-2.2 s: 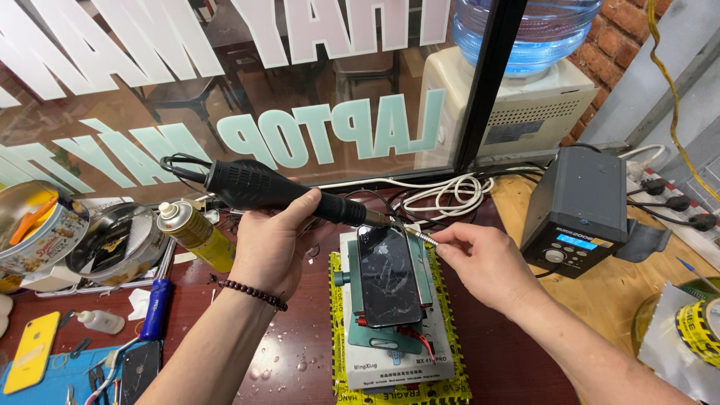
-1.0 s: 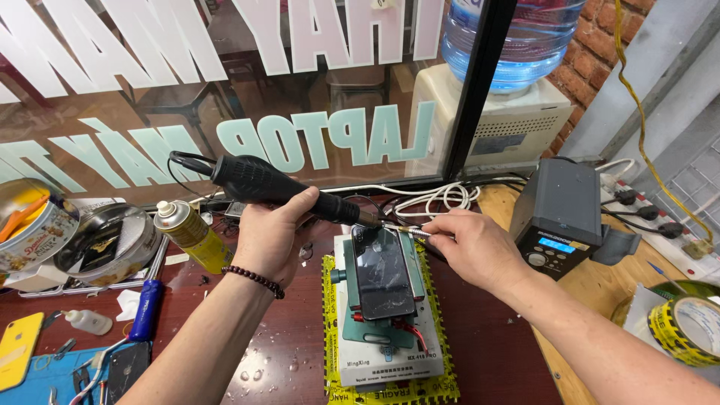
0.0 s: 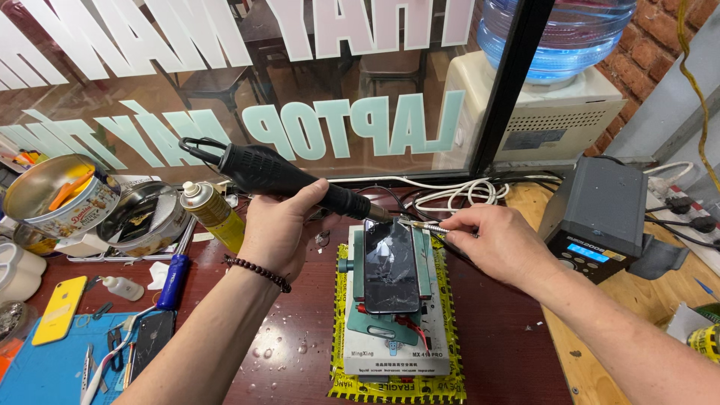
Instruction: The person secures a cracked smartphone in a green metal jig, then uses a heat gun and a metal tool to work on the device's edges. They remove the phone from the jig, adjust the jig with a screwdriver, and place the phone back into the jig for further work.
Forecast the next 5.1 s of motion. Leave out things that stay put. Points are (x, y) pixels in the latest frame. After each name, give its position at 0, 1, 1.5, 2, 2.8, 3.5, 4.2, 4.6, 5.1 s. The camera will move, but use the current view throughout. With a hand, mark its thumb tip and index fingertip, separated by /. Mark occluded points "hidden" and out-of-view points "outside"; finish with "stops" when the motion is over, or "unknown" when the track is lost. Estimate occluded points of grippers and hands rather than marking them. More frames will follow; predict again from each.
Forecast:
right hand: (450, 237)/(446, 228) (444, 231)/(439, 229) (440, 240)/(439, 233) (435, 246)/(435, 241) (450, 238)/(446, 235) (443, 231)/(444, 228) (441, 229)/(441, 229) (445, 224)/(441, 230) (439, 240)/(437, 235)

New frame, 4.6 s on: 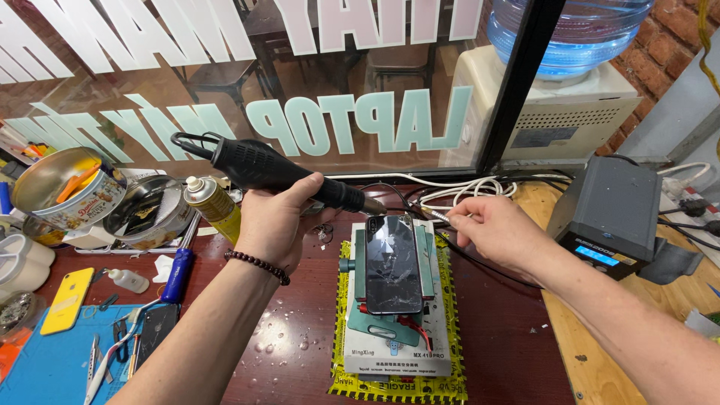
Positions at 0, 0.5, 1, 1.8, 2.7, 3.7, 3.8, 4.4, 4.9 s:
black heat gun: (290, 177) (290, 177) (296, 175) (284, 178) (295, 182) (305, 182) (305, 182) (292, 180) (299, 179)
thin metal blade tool: (440, 215) (431, 229) (426, 230) (429, 230) (440, 225) (433, 215) (433, 218) (436, 219) (430, 216)
left hand: (316, 178)/(310, 176) (317, 180)/(310, 179) (321, 177)/(316, 174) (311, 177)/(305, 175) (320, 185)/(316, 184) (326, 185)/(322, 186) (328, 186)/(322, 184) (316, 181)/(306, 177) (323, 186)/(316, 184)
right hand: (450, 223)/(446, 229) (443, 239)/(441, 234) (433, 240)/(435, 237) (440, 241)/(440, 237) (456, 231)/(455, 223) (442, 215)/(438, 214) (445, 214)/(439, 216) (450, 217)/(446, 213) (446, 213)/(438, 206)

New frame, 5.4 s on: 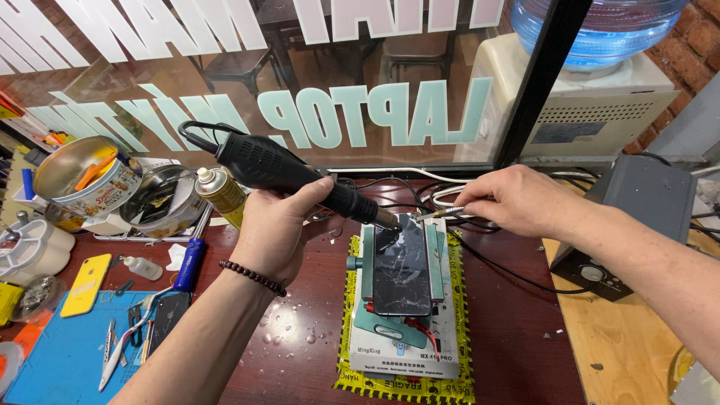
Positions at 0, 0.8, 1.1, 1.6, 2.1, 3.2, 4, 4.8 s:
black heat gun: (298, 177) (311, 174) (316, 174) (277, 174) (232, 196) outside outside outside
thin metal blade tool: (448, 211) (443, 213) (444, 217) (474, 198) (472, 257) outside (551, 316) (526, 246)
green metal jig: (398, 283) (398, 283) (398, 283) (398, 283) (398, 283) (398, 283) (398, 283) (426, 284)
cracked black smartphone: (402, 266) (402, 266) (402, 266) (402, 266) (402, 266) (402, 266) (402, 266) (429, 264)
left hand: (325, 182)/(319, 179) (336, 179)/(331, 178) (338, 179)/(334, 180) (291, 175)/(290, 170) (248, 188)/(239, 182) (451, 214)/(462, 200) (378, 254)/(383, 268) (420, 238)/(417, 236)
right hand: (465, 211)/(458, 204) (460, 211)/(451, 203) (461, 217)/(448, 209) (467, 208)/(465, 211) (461, 267)/(461, 286) outside (520, 322)/(510, 315) (510, 262)/(494, 274)

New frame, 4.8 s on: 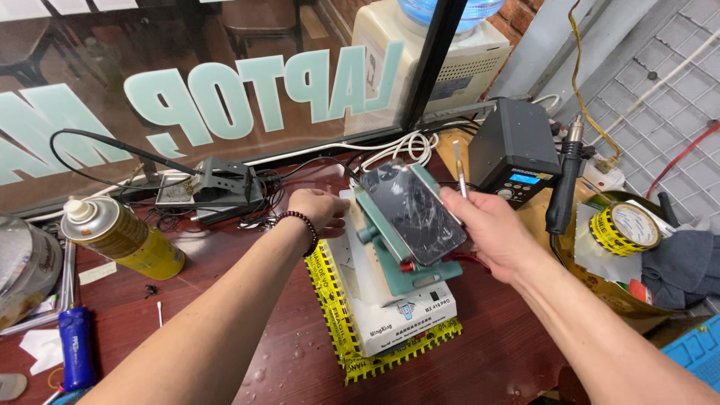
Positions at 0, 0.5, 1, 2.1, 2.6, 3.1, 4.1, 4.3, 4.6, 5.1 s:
thin metal blade tool: (461, 178) (547, 181) (544, 194) (427, 164) (412, 228) (360, 202) (357, 207) (417, 251) (420, 233) (357, 235)
green metal jig: (407, 233) (486, 214) (488, 224) (345, 208) (310, 225) (324, 235) (326, 231) (328, 230) (328, 230) (322, 223)
cracked black smartphone: (413, 211) (501, 195) (512, 209) hidden hidden hidden hidden hidden hidden hidden
left hand: (355, 203)/(348, 203) (339, 208)/(318, 177) (364, 169)/(348, 159) (292, 163)/(324, 183) (247, 198)/(311, 203) (263, 202)/(321, 217) (268, 198)/(316, 220) (270, 196)/(312, 221) (272, 203)/(309, 220) (262, 189)/(312, 207)
right hand: (453, 194)/(441, 209) (531, 195)/(517, 205) (532, 204)/(515, 220) (436, 178)/(426, 169) (394, 233)/(375, 212) (362, 210)/(351, 196) (360, 211)/(352, 212) (359, 205)/(356, 215) (362, 194)/(353, 208) (363, 237)/(351, 230)

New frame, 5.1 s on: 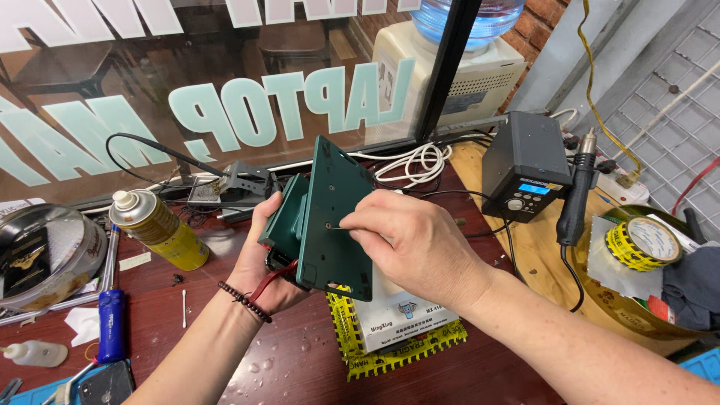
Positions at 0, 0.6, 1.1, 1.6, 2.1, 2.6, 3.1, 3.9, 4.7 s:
thin metal blade tool: (351, 230) (357, 191) (240, 286) (210, 326) (263, 315) stops
green metal jig: (326, 223) (308, 229) (123, 327) outside outside outside outside outside (66, 319)
screwdriver with red and clear handle: hidden hidden hidden hidden hidden hidden hidden outside (196, 288)
left hand: (275, 191)/(321, 209) (255, 203)/(302, 220) (29, 328)/(100, 323) outside outside unknown
right hand: (359, 234)/(349, 227) (353, 202)/(351, 188) (250, 293)/(250, 284) (226, 326)/(227, 312) outside outside outside (2, 358)/(16, 349) (228, 289)/(224, 278)

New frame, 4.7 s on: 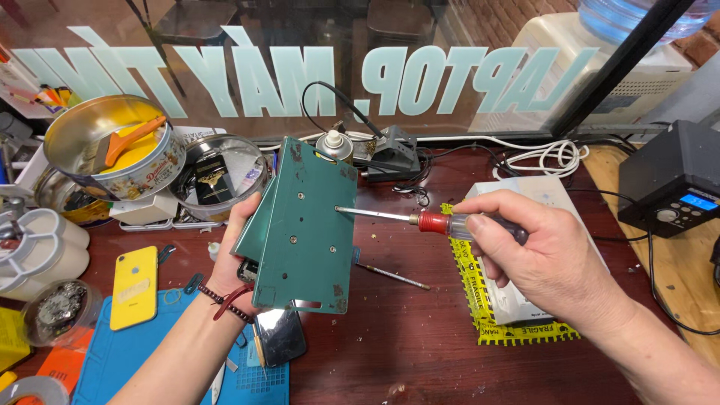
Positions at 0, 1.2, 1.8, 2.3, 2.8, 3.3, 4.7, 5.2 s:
green metal jig: (304, 228) (294, 228) (285, 233) (279, 235) (282, 208) (280, 221) (285, 228) (288, 226)
screwdriver with red and clear handle: (433, 223) (414, 222) (406, 236) (402, 254) (387, 229) (381, 225) (396, 236) (382, 259)
left hand: (257, 189)/(310, 199) (256, 186)/(295, 208) (248, 192)/(286, 210) (241, 189)/(275, 212) (235, 173)/(278, 189) (240, 181)/(292, 198) (249, 186)/(293, 204) (248, 186)/(298, 201)
right hand: (473, 227)/(457, 219) (446, 223)/(450, 226) (426, 232)/(425, 226) (408, 274)/(400, 245) (401, 239)/(396, 238) (385, 244)/(374, 204) (406, 257)/(392, 218) (393, 279)/(374, 239)

